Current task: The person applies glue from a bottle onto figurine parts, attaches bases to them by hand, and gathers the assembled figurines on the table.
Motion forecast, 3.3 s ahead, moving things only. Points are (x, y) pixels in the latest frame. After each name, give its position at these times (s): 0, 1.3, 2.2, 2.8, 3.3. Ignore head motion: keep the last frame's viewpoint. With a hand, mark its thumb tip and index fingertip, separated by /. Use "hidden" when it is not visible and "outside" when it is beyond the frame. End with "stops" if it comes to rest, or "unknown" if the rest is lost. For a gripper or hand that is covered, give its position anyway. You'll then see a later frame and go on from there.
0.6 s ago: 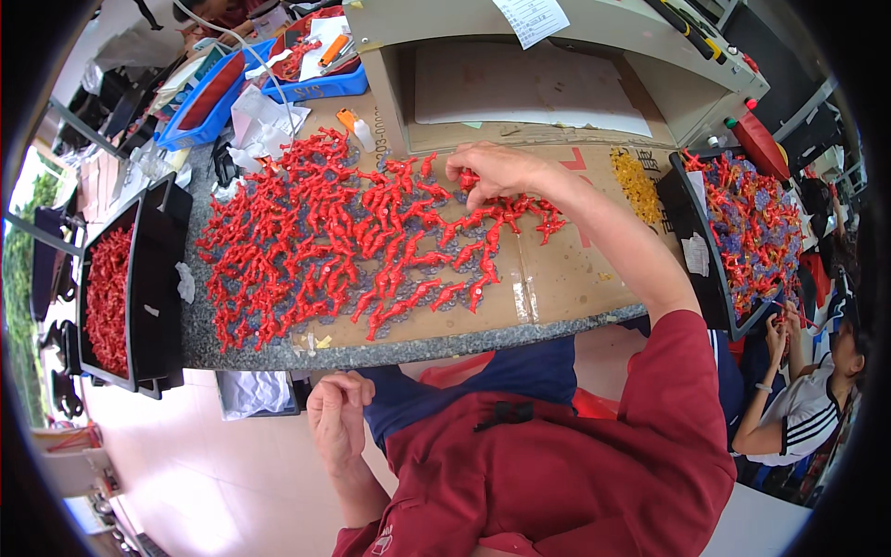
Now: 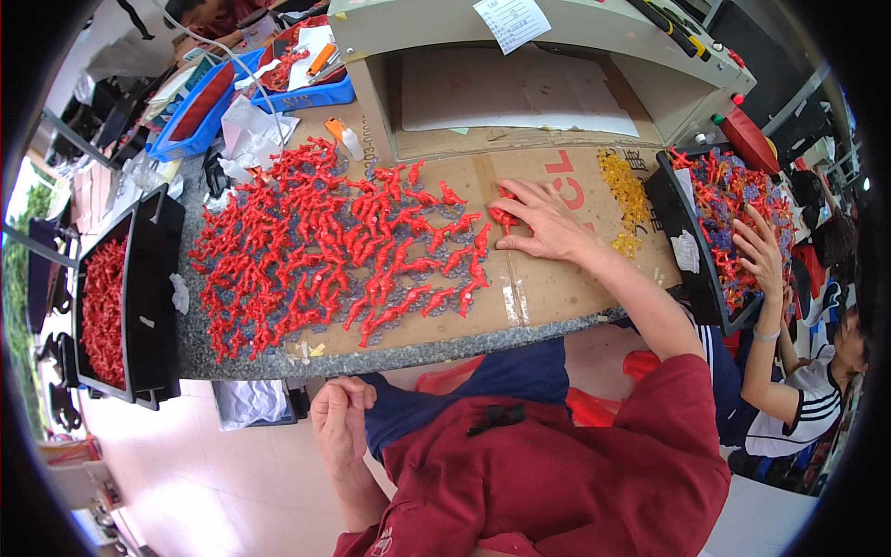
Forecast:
small bunch of red figurine parts: (507, 212) (423, 116) stops
left hand: (329, 389)/(358, 390) (338, 365)/(333, 359) (282, 481)/(285, 475) (322, 399)/(301, 361) (318, 321)/(313, 291)
right hand: (504, 245)/(494, 205) (510, 240)/(524, 205) (556, 270)/(573, 257) (489, 269)/(510, 239) (394, 256)/(418, 235)

